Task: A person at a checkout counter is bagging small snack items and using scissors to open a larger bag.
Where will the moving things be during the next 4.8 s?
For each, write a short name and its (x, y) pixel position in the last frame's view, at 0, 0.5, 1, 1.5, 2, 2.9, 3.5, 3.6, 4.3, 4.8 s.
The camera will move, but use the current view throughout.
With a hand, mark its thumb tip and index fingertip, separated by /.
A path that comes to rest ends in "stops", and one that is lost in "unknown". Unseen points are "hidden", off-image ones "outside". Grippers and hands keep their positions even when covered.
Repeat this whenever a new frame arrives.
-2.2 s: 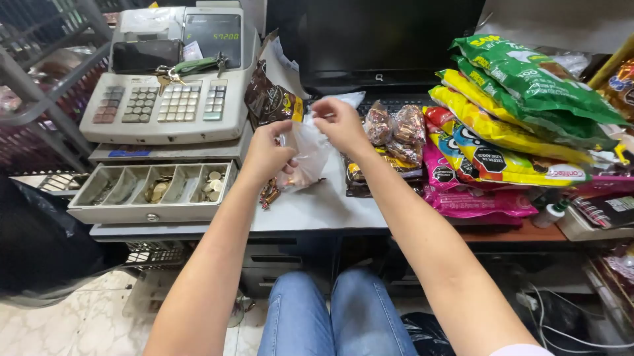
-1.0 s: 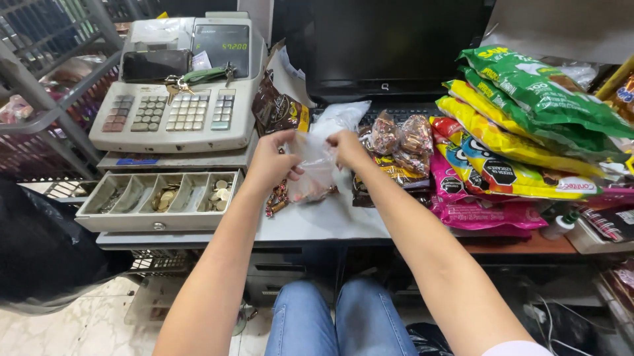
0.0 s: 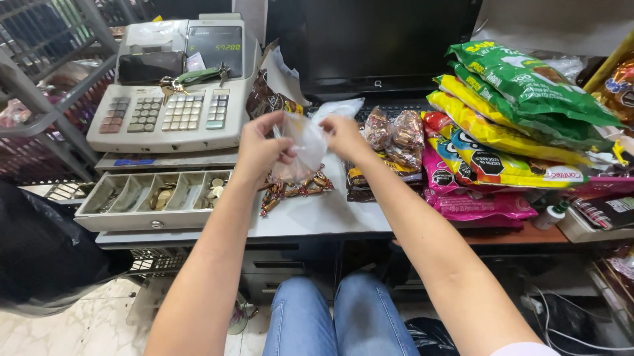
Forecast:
clear plastic bag of candies: (300, 148) (296, 154) (290, 165) (304, 168) (310, 170) (297, 175) (295, 180) (293, 182) (302, 162) (276, 161)
small brown wrapped candy: hidden hidden (320, 144) (307, 146) hidden hidden hidden hidden hidden hidden
left hand: (290, 142)/(279, 116) (284, 145)/(274, 120) (280, 153)/(272, 129) (297, 154)/(288, 127) (303, 159)/(299, 130) (288, 163)/(279, 141) (289, 164)/(282, 142) (291, 165)/(286, 143) (295, 158)/(288, 123) (267, 147)/(252, 108)
right hand: (318, 138)/(315, 127) (317, 179)/(317, 177) (328, 146)/(328, 146) (323, 147)/(319, 141) (309, 141)/(304, 138) (306, 158)/(301, 152) (318, 153)/(319, 150) (323, 137)/(318, 132) (336, 116)/(321, 105) (280, 203)/(259, 197)

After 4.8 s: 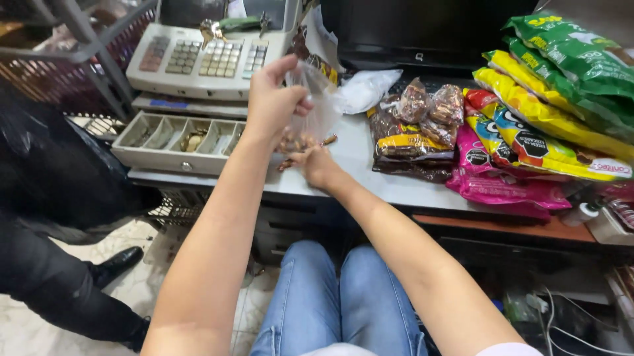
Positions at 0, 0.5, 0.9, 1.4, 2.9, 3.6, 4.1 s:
clear plastic bag of candies: (308, 114) (319, 136) (314, 141) stops
left hand: (302, 98)/(292, 56) (307, 119)/(298, 96) (312, 125)/(303, 102) (308, 126)/(299, 101) (308, 129)/(300, 103) stops
right hand: (302, 165)/(282, 156) (337, 135)/(342, 133) (319, 94)/(324, 88) (342, 155)/(346, 148) (348, 151)/(351, 148) (341, 119)/(337, 110) (345, 157)/(349, 140)

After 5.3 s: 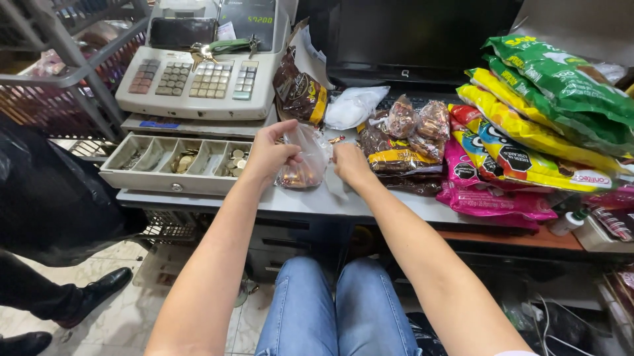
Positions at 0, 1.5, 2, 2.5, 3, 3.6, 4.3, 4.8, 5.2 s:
clear plastic bag of candies: (303, 159) (303, 160) (302, 161) (305, 163) (304, 161) (303, 164) (304, 166) (306, 175) (302, 174)
left hand: (297, 149)/(294, 122) (296, 152)/(289, 127) (292, 152)/(285, 128) (304, 152)/(298, 128) (298, 156)/(293, 129) (301, 159)/(296, 133) (296, 159)/(291, 135) (292, 179)/(292, 156) (288, 177)/(289, 154)
right hand: (339, 164)/(338, 164) (326, 123)/(320, 107) (332, 157)/(331, 154) (311, 135)/(303, 123) (344, 158)/(345, 149) (342, 164)/(344, 164) (310, 134)/(309, 133) (314, 150)/(304, 131) (317, 147)/(316, 144)

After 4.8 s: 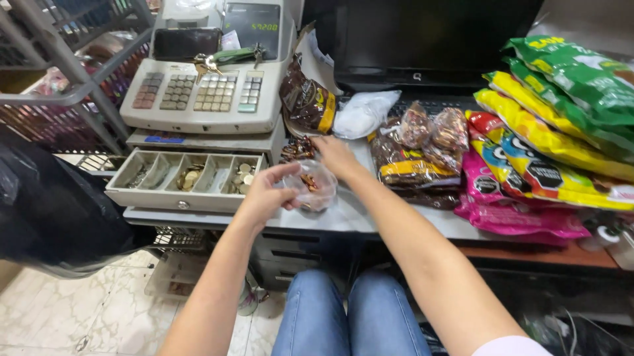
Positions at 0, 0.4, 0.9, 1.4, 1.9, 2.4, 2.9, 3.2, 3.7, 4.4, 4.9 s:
clear plastic bag of candies: (312, 187) (308, 186) (313, 180) (314, 177) (309, 175) (309, 174) (304, 174) (308, 175) (324, 171) (341, 197) (338, 200)
small brown wrapped candy: hidden hidden (342, 159) (342, 159) (323, 158) (304, 156) hidden hidden hidden hidden hidden
small brown wrapped candy: hidden hidden hidden hidden hidden hidden (326, 149) (319, 128) hidden hidden hidden
left hand: (298, 192)/(297, 167) (294, 190)/(294, 165) (308, 172)/(302, 147) (311, 170)/(303, 141) (299, 169)/(289, 144) (299, 166)/(289, 141) (293, 168)/(284, 141) (300, 166)/(291, 140) (300, 147)/(311, 125) (322, 179)/(359, 209) (355, 203)/(367, 206)
right hand: (320, 157)/(310, 138) (324, 154)/(322, 150) (316, 137)/(301, 131) (307, 139)/(308, 125) (342, 159)/(338, 155) (317, 154)/(313, 147) (323, 167)/(325, 160) (323, 137)/(324, 123) (342, 149)/(348, 149) (345, 185)/(350, 188) (368, 244)/(355, 250)

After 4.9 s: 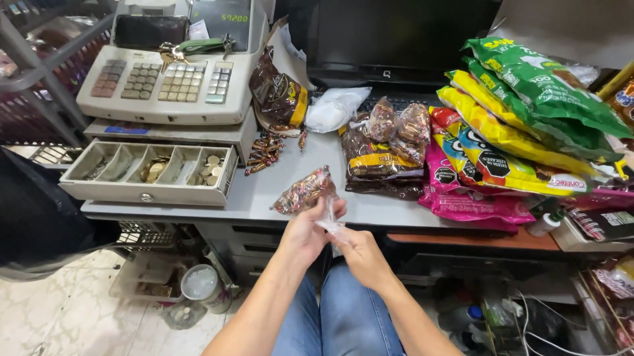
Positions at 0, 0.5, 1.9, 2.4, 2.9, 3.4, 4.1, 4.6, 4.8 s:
clear plastic bag of candies: (307, 193) (314, 194) (303, 186) (330, 212) (326, 211) (318, 212) (313, 211) (327, 221) (334, 232)
left hand: (324, 196)/(336, 199) (328, 202)/(330, 203) (311, 197)/(301, 198) (317, 196)/(332, 193) (311, 191)/(322, 184) (306, 197)/(305, 195) (313, 190)/(315, 192) (324, 191)/(325, 196) (336, 198)/(333, 207)
right hand: (335, 234)/(323, 241) (364, 189)/(351, 195) (330, 210)/(326, 209) (330, 188)/(327, 187) (324, 184)/(335, 180) (313, 200)/(323, 191) (313, 198)/(310, 196) (325, 183)/(320, 192) (339, 174)/(336, 182)

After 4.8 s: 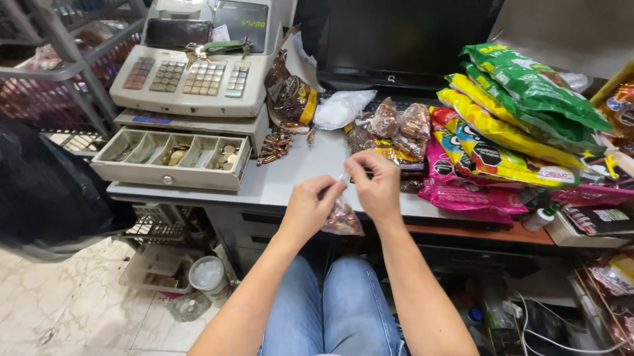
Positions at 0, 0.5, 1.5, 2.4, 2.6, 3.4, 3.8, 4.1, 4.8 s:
clear plastic bag of candies: (342, 214) (340, 192) (392, 117) (403, 118) (403, 118) (403, 118) (403, 118) (403, 118) hidden
empty clear plastic bag: hidden hidden hidden hidden hidden (343, 145) (318, 200) (326, 203) (329, 198)
empty clear plastic bag: hidden hidden hidden hidden hidden (349, 143) (321, 195) (331, 193) (372, 124)
left hand: (344, 183)/(342, 193) (333, 163)/(326, 171) (344, 161)/(342, 167) (350, 141)/(343, 123) (350, 141)/(347, 112) (321, 148)/(326, 129) (320, 170)/(311, 155) (313, 163)/(302, 156) (309, 162)/(298, 158)
right hand: (348, 161)/(345, 168) (329, 197)/(333, 186) (392, 130)/(396, 118) (350, 121)/(353, 112) (354, 116)/(351, 115) (370, 117)/(371, 116) (323, 146)/(323, 142) (319, 162)/(327, 147) (404, 93)/(388, 98)

